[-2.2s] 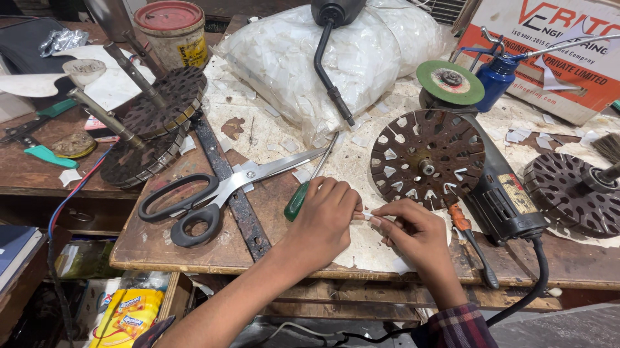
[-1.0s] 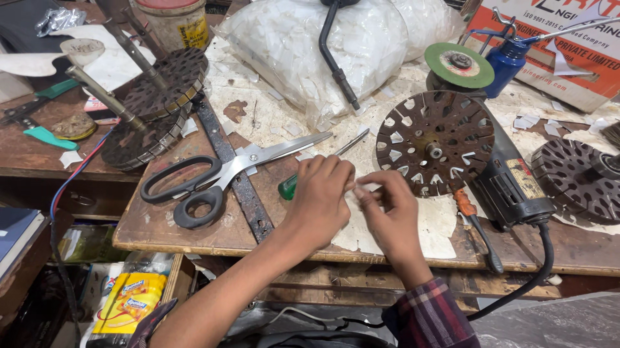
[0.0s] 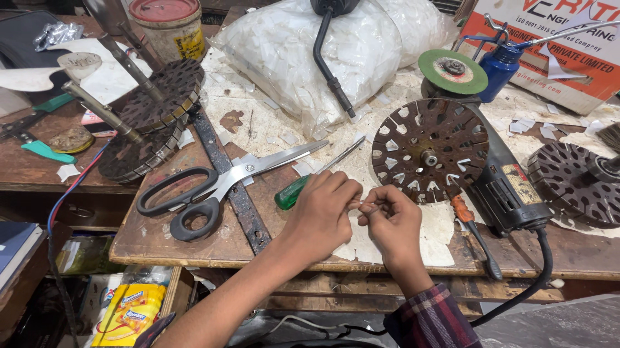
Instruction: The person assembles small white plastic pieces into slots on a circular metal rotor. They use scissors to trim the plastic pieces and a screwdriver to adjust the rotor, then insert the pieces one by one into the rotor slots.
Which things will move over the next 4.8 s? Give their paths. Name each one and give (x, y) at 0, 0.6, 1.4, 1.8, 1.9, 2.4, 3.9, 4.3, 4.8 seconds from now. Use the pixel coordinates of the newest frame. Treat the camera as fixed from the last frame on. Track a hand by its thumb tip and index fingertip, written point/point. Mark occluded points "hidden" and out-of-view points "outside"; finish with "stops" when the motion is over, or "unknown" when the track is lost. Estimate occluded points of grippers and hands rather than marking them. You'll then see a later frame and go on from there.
small white plastic piece: (359, 203) (367, 202) (357, 186) (359, 188) (362, 195) (361, 195) (364, 203) (365, 201) (370, 191)
left hand: (342, 207)/(352, 201) (358, 195)/(352, 187) (354, 192)/(352, 168) (357, 195)/(354, 186) (355, 193)/(353, 188) (355, 193)/(351, 192) (357, 199)/(352, 195) (359, 198)/(353, 193) (364, 187)/(359, 183)
right hand: (367, 205)/(367, 202) (381, 198)/(382, 196) (363, 204)/(368, 183) (368, 199)/(369, 185) (369, 198)/(368, 189) (369, 197)/(367, 191) (372, 196)/(370, 192) (373, 196)/(369, 192) (382, 185)/(377, 182)

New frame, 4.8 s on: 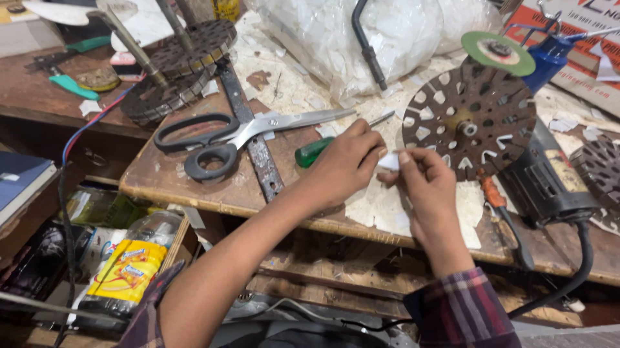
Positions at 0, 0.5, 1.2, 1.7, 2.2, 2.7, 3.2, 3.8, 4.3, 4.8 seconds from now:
small white plastic piece: (389, 161) (394, 165) (380, 178) (382, 163) (376, 144) (378, 137) (373, 134) (368, 134) (365, 128) (368, 127)
left hand: (384, 153)/(379, 149) (384, 171)/(382, 156) (343, 187)/(369, 171) (346, 164)/(366, 159) (350, 141)/(365, 139) (355, 135)/(367, 133) (351, 133)/(367, 127) (353, 132)/(360, 125) (351, 126)/(358, 120) (347, 124)/(361, 115)
right hand: (403, 158)/(397, 155) (404, 156)/(397, 153) (386, 172)/(382, 174) (385, 165)/(381, 166) (375, 147)/(373, 147) (376, 141)/(378, 142) (376, 137)/(373, 138) (375, 137)/(372, 134) (372, 140)/(367, 130) (371, 139)/(368, 128)

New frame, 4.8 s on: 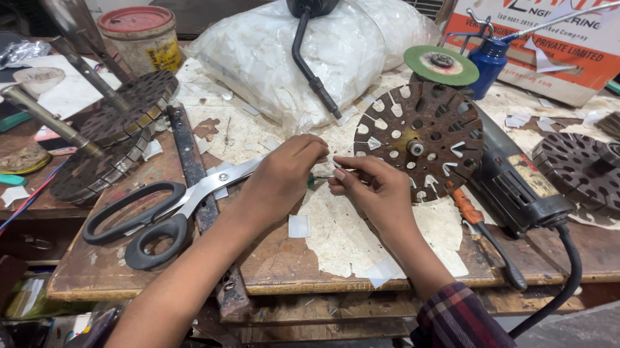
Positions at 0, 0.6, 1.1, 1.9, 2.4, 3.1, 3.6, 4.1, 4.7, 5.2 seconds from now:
small white plastic piece: (334, 160) (343, 167) (340, 160) (307, 148) (310, 146) (320, 149) (330, 157) (330, 159) (327, 141) (321, 144)
left hand: (310, 163)/(323, 152) (334, 175)/(329, 167) (323, 170)/(321, 162) (287, 159)/(288, 147) (293, 145)/(295, 139) (305, 146)/(305, 141) (320, 163)/(319, 152) (326, 170)/(323, 156) (297, 143)/(296, 132) (294, 154)/(291, 142)
right hand: (339, 172)/(334, 161) (353, 171)/(341, 162) (351, 167)/(343, 160) (323, 154)/(314, 147) (316, 151)/(312, 138) (328, 151)/(319, 146) (347, 165)/(332, 156) (347, 167)/(337, 159) (334, 141)/(328, 134) (327, 149)/(327, 138)

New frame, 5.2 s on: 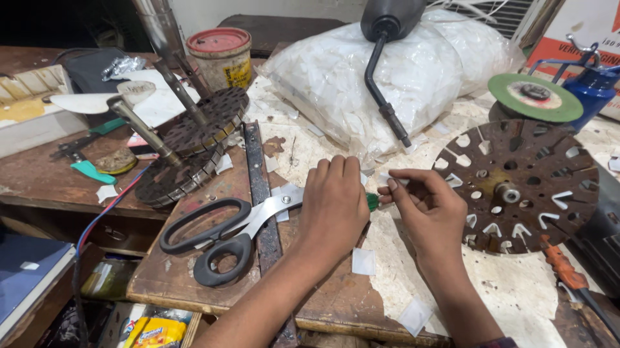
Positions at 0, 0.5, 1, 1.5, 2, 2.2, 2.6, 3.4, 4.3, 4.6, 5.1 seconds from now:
small white plastic piece: (387, 179) (395, 184) (397, 189) (390, 196) (387, 199) (405, 198) (397, 201) hidden hidden hidden hidden
large black-handled scissors: (267, 210) (267, 210) (266, 210) (265, 212) (266, 212) (277, 215) (302, 231) (319, 234) (322, 238) (318, 239) (311, 242)
left hand: (356, 188)/(355, 175) (306, 173)/(296, 153) (220, 275)/(219, 216) (232, 269)/(223, 232) (213, 270)/(219, 237) (215, 271)/(220, 237) (251, 292)/(242, 249) (271, 297)/(263, 258) (269, 299)/(261, 271) (264, 302)/(256, 271) (255, 305)/(249, 278)
right hand: (393, 185)/(394, 173) (395, 186)/(388, 178) (395, 190)/(387, 187) (391, 200)/(381, 197) (388, 203)/(377, 201) (403, 202)/(392, 197) (395, 218)/(389, 199) (404, 224)/(401, 207) (409, 228)/(405, 208) (408, 229)/(403, 210) (401, 226)/(397, 209)

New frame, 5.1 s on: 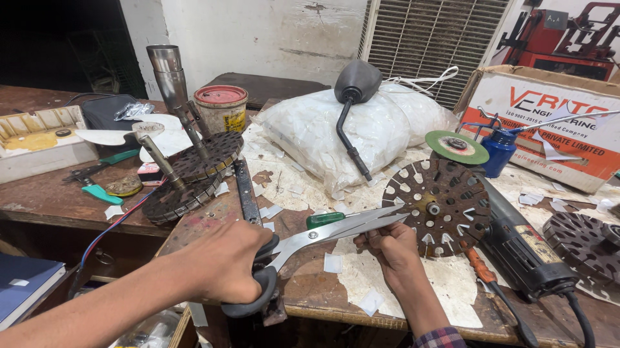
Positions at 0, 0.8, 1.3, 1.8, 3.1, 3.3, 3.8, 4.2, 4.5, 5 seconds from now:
small white plastic piece: hidden hidden hidden (379, 210) (363, 219) (363, 221) hidden hidden hidden hidden
large black-handled scissors: (295, 242) (297, 230) (299, 223) (263, 199) (259, 197) (297, 220) (296, 233) (307, 238) (306, 243) (305, 245)
left hand: (253, 277)/(248, 260) (244, 269)/(252, 229) (251, 259)/(256, 222) (232, 249)/(220, 210) (220, 250)/(218, 219) (256, 266)/(253, 225) (260, 279)/(256, 234) (274, 286)/(265, 245) (272, 288)/(264, 250) (267, 285)/(253, 267)
right hand: (368, 238)/(365, 223) (370, 239)/(371, 219) (381, 219)/(378, 207) (380, 215)/(373, 208) (363, 220)/(359, 217) (363, 222)/(358, 217) (363, 228)/(362, 215) (366, 235)/(365, 217) (365, 237)/(366, 217) (367, 229)/(364, 221)

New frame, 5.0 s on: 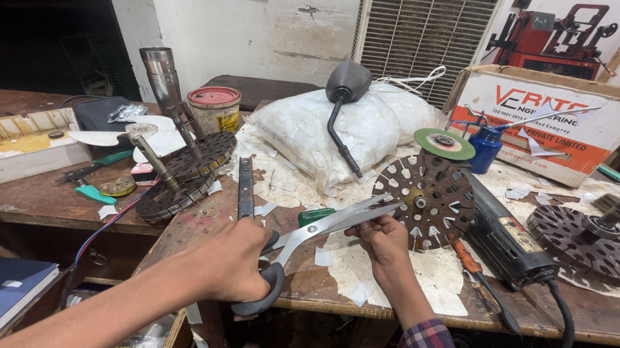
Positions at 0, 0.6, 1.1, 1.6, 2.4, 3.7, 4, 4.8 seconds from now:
large black-handled scissors: (297, 236) (291, 226) (287, 227) (287, 227) (284, 226) (297, 188) (305, 183) (312, 191)
left hand: (260, 275)/(247, 258) (259, 259)/(245, 251) (251, 262)/(240, 251) (252, 263)/(243, 250) (250, 260)/(244, 245) (234, 208)/(252, 178) (246, 199)/(259, 173) (249, 211)/(237, 184)
right hand: (359, 223)/(357, 215) (360, 216)/(354, 211) (357, 216)/(353, 212) (358, 216)/(353, 210) (354, 215)/(349, 209) (372, 214)/(376, 203) (376, 212)/(381, 203) (392, 211)/(400, 197)

